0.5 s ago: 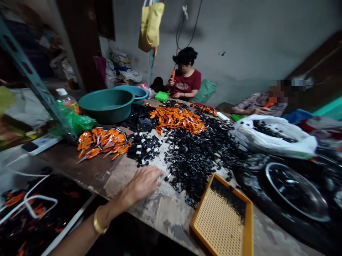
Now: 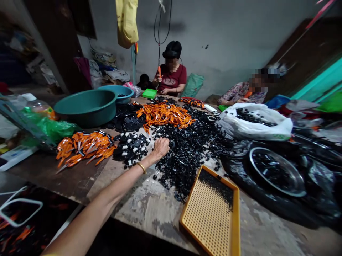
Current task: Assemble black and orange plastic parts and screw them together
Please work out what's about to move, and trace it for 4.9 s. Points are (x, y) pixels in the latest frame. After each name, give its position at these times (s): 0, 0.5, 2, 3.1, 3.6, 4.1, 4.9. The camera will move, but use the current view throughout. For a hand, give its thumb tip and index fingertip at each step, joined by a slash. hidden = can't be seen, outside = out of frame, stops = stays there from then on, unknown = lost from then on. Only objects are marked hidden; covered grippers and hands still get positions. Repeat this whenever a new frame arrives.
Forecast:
black plastic toy car frame: hidden hidden (135, 189) (128, 199) (134, 192) stops
left hand: (170, 147)/(171, 146) (151, 159)/(151, 154) (131, 189)/(129, 193) (132, 204)/(131, 203) (130, 194)/(127, 195) stops

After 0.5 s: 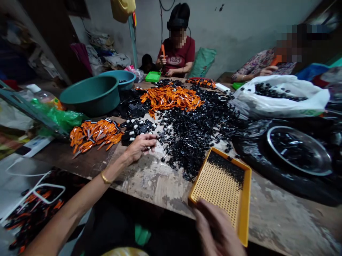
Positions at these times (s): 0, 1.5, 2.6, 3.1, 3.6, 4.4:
black plastic toy car frame: hidden (144, 170) (138, 179) (143, 173) stops
left hand: (158, 142)/(158, 138) (140, 170)/(139, 174) (143, 183)/(141, 182) (140, 175)/(137, 176) stops

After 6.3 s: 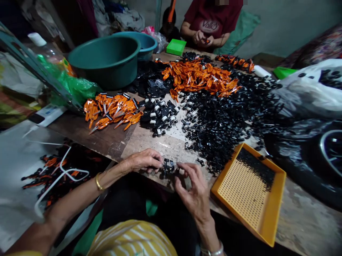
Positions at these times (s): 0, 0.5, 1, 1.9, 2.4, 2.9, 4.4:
right hand: (179, 176)/(178, 164) (168, 173)/(164, 158) (168, 173)/(168, 155) (167, 175)/(167, 167) (167, 174)/(167, 167) (169, 174)/(167, 174) (168, 179)/(162, 178)

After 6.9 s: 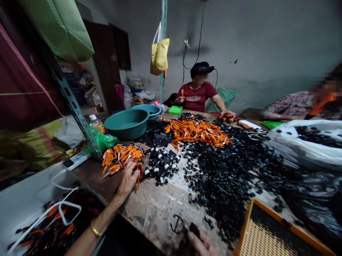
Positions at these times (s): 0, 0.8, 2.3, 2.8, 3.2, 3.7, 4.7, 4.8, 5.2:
black plastic toy car frame: hidden hidden (190, 220) (186, 215) (182, 216) (181, 216) (136, 206) (138, 207) (150, 211)
orange toy car body shell: (137, 173) (169, 201) (172, 208) (168, 206) (165, 207) (166, 208) (125, 194) (127, 193) (139, 196)
black toy car base plate: hidden hidden hidden hidden hidden hidden (161, 181) (168, 186) (180, 227)
left hand: (139, 170)/(141, 169) (166, 194)/(168, 190) (167, 198)/(172, 199) (177, 211)/(169, 204) (171, 211)/(163, 205) (169, 215)/(170, 202) (123, 196)/(124, 188) (126, 196)/(127, 188) (139, 196)/(142, 189)

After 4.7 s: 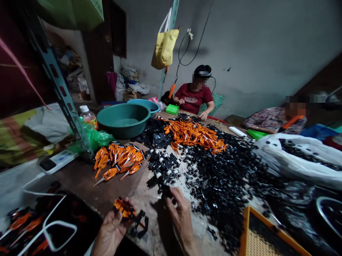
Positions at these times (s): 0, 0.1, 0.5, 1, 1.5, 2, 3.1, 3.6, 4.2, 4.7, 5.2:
black plastic toy car frame: (139, 223) (141, 224) (157, 230) (161, 233) (163, 236) (180, 235) (179, 226) (177, 223) (176, 221) (177, 221) (176, 218)
orange toy car body shell: (125, 208) (127, 207) (143, 211) (148, 214) (149, 215) (167, 225) (174, 223) (172, 220) (172, 219) (172, 218) (171, 214)
black toy car base plate: (167, 192) (173, 197) (187, 244) (191, 248) outside (187, 244) (181, 233) (179, 229) (178, 227) (178, 228) (177, 224)
left hand: (123, 212)/(123, 200) (126, 212)/(126, 200) (144, 212)/(146, 202) (147, 213)/(149, 203) (150, 217)/(153, 206) (170, 233)/(172, 218) (180, 233)/(182, 220) (178, 230)/(179, 216) (178, 231)/(180, 215) (178, 231)/(180, 217) (177, 228)/(178, 217)
right hand: (167, 195)/(164, 190) (175, 204)/(175, 195) (195, 231)/(191, 225) outside/(183, 250) outside/(184, 245) (188, 255)/(191, 227) (186, 243)/(186, 222) (184, 240)/(182, 219) (184, 241)/(183, 220) (184, 241)/(181, 220) (184, 238)/(180, 216)

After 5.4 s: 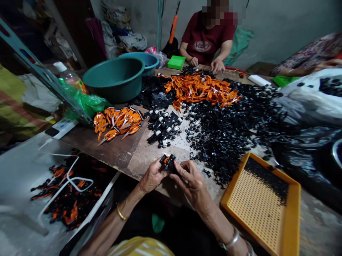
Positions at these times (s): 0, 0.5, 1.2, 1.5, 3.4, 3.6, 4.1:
black plastic toy car frame: (170, 162) (172, 165) (182, 168) (182, 168) hidden hidden hidden
orange toy car body shell: (166, 161) (167, 163) (177, 165) (177, 166) hidden hidden hidden
black toy car base plate: (171, 166) (173, 169) (182, 173) (182, 173) hidden hidden hidden
left hand: (171, 170)/(174, 160) (172, 171)/(175, 160) (175, 172)/(181, 160) (173, 173)/(179, 160) unknown
right hand: (176, 175)/(173, 161) (178, 178)/(175, 162) (188, 181)/(187, 166) (185, 180)/(187, 167) unknown

